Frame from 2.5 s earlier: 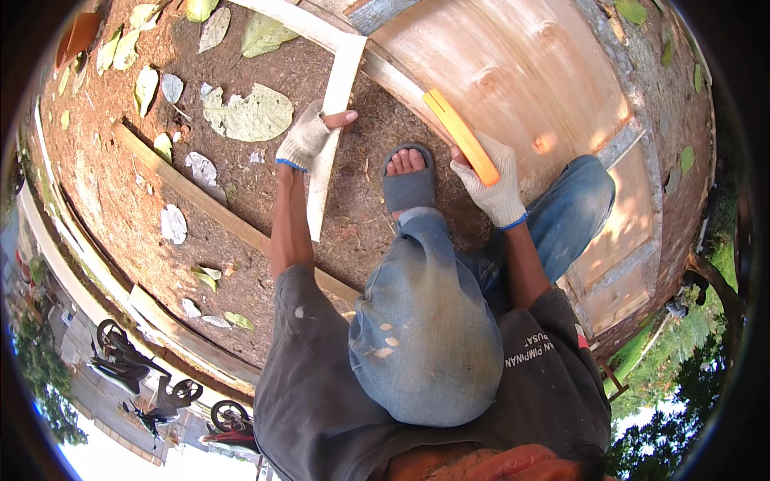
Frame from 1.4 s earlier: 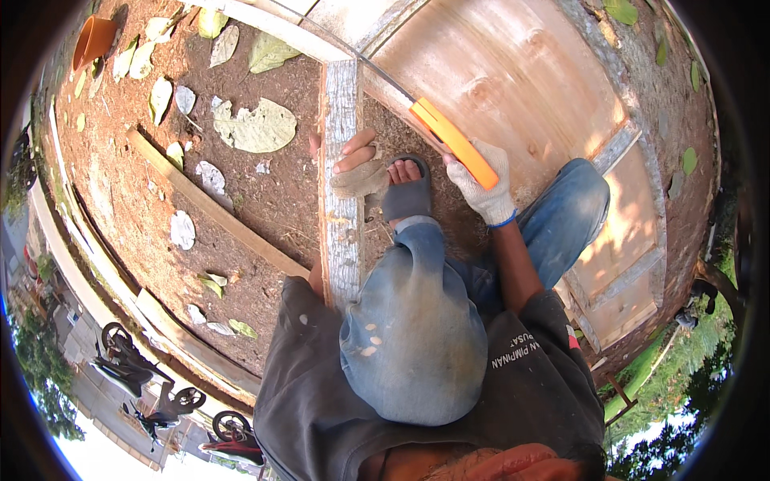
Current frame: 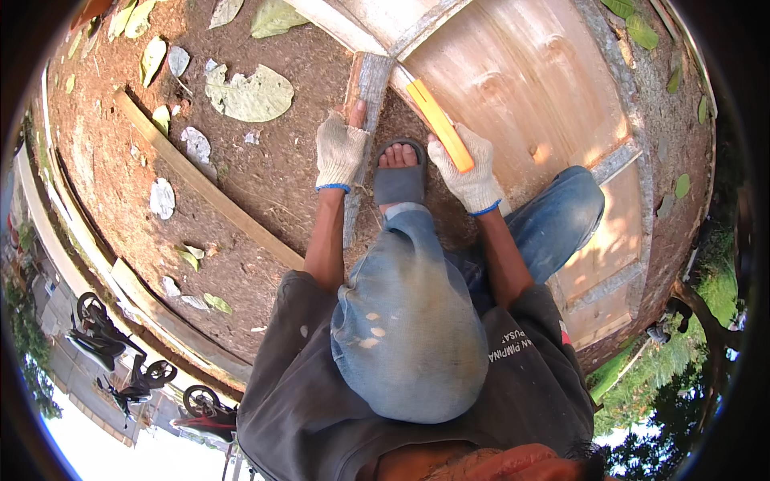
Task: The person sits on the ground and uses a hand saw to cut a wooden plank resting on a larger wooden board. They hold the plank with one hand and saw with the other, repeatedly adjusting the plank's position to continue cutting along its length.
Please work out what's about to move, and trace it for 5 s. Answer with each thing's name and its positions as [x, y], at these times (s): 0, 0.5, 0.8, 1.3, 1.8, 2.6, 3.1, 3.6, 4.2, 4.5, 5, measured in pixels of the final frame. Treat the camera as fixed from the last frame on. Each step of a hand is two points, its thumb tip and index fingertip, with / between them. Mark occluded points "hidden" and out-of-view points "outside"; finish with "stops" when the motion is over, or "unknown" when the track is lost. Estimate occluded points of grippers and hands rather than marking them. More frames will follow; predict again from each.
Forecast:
hand saw with orange handle: [417, 90] [450, 152] [450, 141] [422, 78] [452, 114] [427, 125] [410, 71] [443, 138] [516, 120] [541, 130] [592, 144]
short gray wooden plank: [360, 144] [345, 153] [322, 110] [329, 97] [319, 128] [339, 102] [333, 117] [329, 116] [335, 119] [332, 121] [490, 9]
left hand: [361, 104]/[354, 120] [344, 88]/[344, 123] [331, 68]/[321, 102] [343, 63]/[328, 95] [324, 49]/[317, 80] [322, 33]/[315, 68] [333, 63]/[321, 93] [323, 46]/[319, 75] [361, 110]/[310, 81] [358, 102]/[311, 67] [515, 34]/outside
right hand: [431, 142]/[437, 136] [451, 206]/[462, 204] [454, 202]/[463, 198] [437, 143]/[443, 140] [465, 169]/[462, 164] [442, 181]/[445, 181] [427, 127]/[425, 127] [448, 192]/[451, 190] [503, 178]/[506, 170] [519, 185]/[527, 174] [562, 200]/[562, 196]

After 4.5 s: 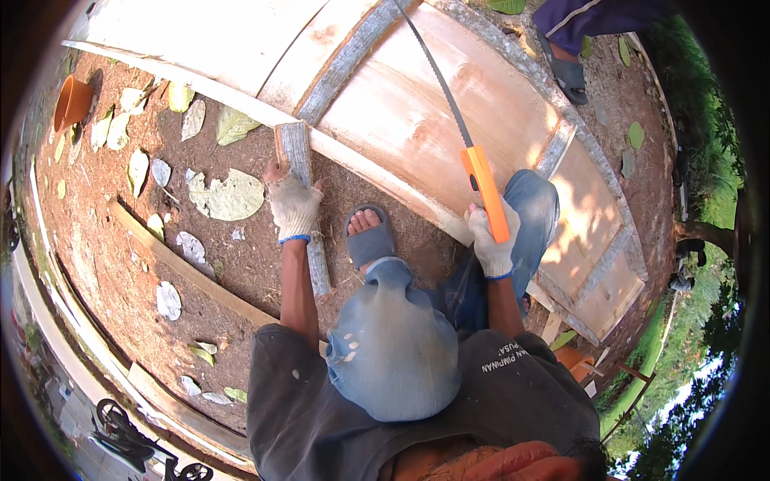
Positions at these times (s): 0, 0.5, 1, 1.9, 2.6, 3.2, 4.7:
hand saw with orange handle: [473, 154] [519, 145] [529, 153] [523, 148] [516, 144] [508, 143] [502, 146]
short gray wooden plank: [302, 204] [395, 70] [411, 81] [427, 87] [419, 91] stops
long gray-edged wooden plank: [355, 51] [355, 51] [355, 51] [355, 51] [361, 31] [306, 33] [296, 31]
left hand: [321, 183]/[275, 162] [425, 82]/[395, 23] [408, 112]/[390, 82] [423, 111]/[412, 84] [339, 84]/[315, 69] [278, 91]/[264, 83] [242, 117]/[230, 115]
right hand: [471, 209]/[475, 197] [512, 205]/[512, 202] [516, 204]/[516, 206] [512, 199]/[512, 198] [506, 198]/[509, 196] [503, 197]/[503, 195] [496, 198]/[498, 200]

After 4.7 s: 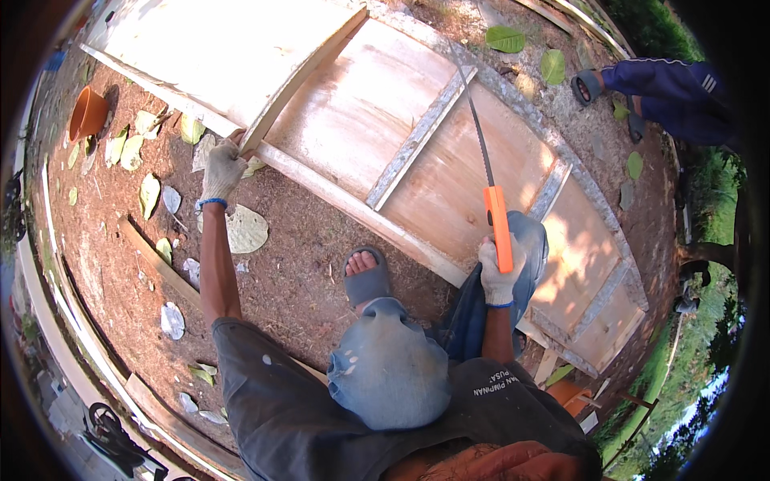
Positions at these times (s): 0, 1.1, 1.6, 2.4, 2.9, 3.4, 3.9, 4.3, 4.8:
hand saw with orange handle: [493, 191] [500, 186] [491, 185] [498, 190] [494, 190] [498, 190] [491, 191] [486, 192] [476, 191]
long gray-edged wooden plank: [301, 75] [295, 45] [238, 111] [257, 98] [265, 89] [251, 92] [259, 89] [280, 84] [275, 94]
left hand: [249, 155]/[237, 152] [294, 67]/[278, 70] [234, 96]/[201, 124] [206, 134]/[193, 109] [216, 130]/[202, 142] [212, 157]/[202, 149] [240, 172]/[216, 159] [250, 158]/[226, 143] [254, 144]/[232, 135]

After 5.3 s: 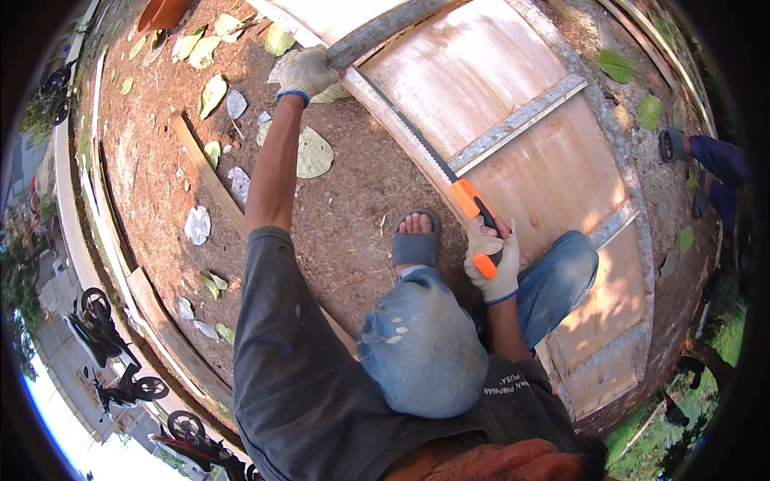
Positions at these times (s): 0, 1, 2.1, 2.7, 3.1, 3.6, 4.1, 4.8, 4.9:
hand saw with orange handle: [461, 188] [443, 173] [454, 166] [454, 163] [456, 164] [465, 177] [447, 141] [459, 160] [444, 142]
long gray-edged wooden plank: [375, 32] [377, 39] [382, 36] [380, 36] [380, 38] [373, 41] [372, 44] stops
right hand: [503, 218]/[486, 220] [482, 209]/[466, 219] [500, 196]/[482, 214] [502, 191]/[485, 211] [504, 192]/[486, 215] [509, 199]/[496, 220] [503, 178]/[487, 193] [506, 184]/[494, 205] [501, 176]/[486, 196]

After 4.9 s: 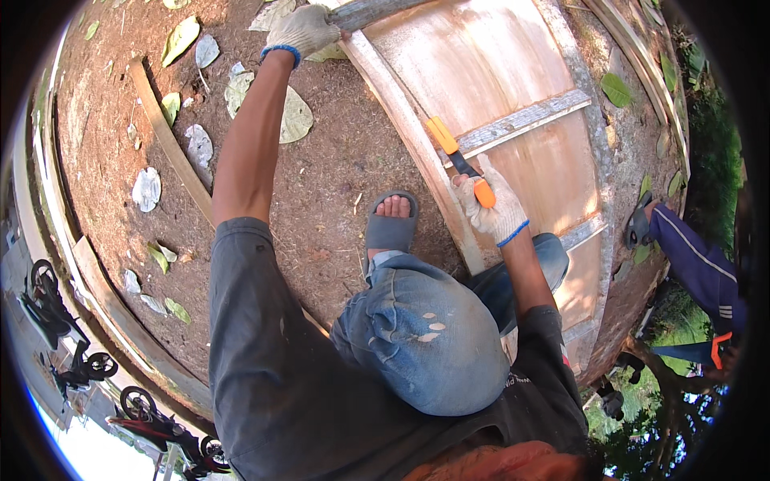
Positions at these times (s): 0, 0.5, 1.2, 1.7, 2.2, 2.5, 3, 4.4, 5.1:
hand saw with orange handle: [434, 124] [451, 151] [422, 113] [496, 224] [479, 158] [501, 218] [500, 184] [477, 173] [500, 182]
long gray-edged wooden plank: [375, 7] [355, 17] [374, 7] outside [360, 8] [368, 33] [397, 32] [423, 103] [409, 89]
left hand: [345, 32]/[323, 23] [344, 31]/[325, 27] [348, 38]/[321, 28] [327, 24]/[310, 9] [320, 35]/[302, 46] [307, 61]/[290, 70] [346, 76]/[321, 61] [395, 186]/[393, 168] [390, 70]/[432, 62]
right hand: [487, 169]/[469, 187] [494, 186]/[477, 202] [475, 156]/[456, 172] [521, 273]/[503, 275] [479, 250]/[497, 226] [499, 295]/[513, 278] [493, 273]/[510, 259] [470, 227]/[474, 218] [486, 234]/[486, 231]

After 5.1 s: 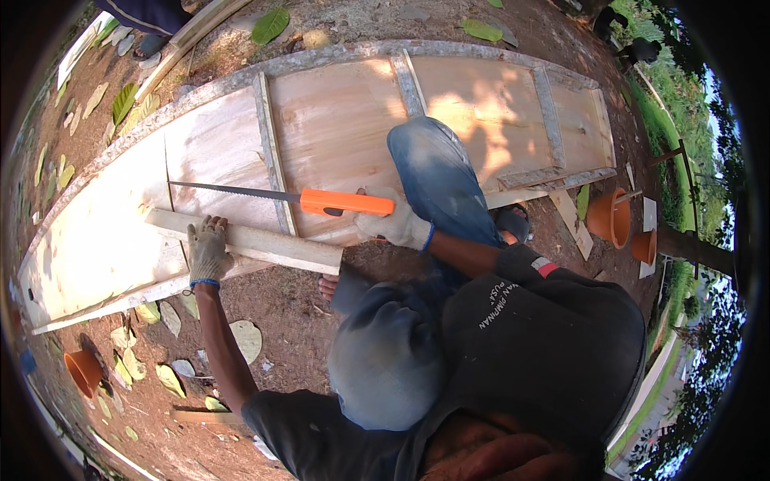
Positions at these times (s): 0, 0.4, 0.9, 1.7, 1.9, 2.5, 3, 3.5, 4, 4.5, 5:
hand saw with orange handle: [307, 200] [326, 164] [297, 177] [303, 217] [306, 219] [310, 222] [330, 212] [331, 213] [337, 228] [346, 221] [317, 211]
long gray-edged wooden plank: [243, 240] [232, 253] [228, 298] [214, 290] [215, 292] [217, 287] [216, 291] stops
left hand: [225, 254]/[223, 218] [230, 272]/[211, 252] [238, 305]/[219, 306] [225, 302]/[214, 295] [224, 295]/[215, 291] [225, 292]/[220, 291] [222, 301]/[220, 298] stops
right hand: [357, 219]/[356, 217] [380, 187]/[370, 182] [358, 196]/[355, 197] [358, 223]/[357, 213] [356, 225]/[358, 216] [362, 238]/[362, 228] [388, 236]/[385, 226] [379, 233]/[379, 223] [378, 249]/[379, 235] [382, 247]/[384, 227] [363, 229]/[361, 217]

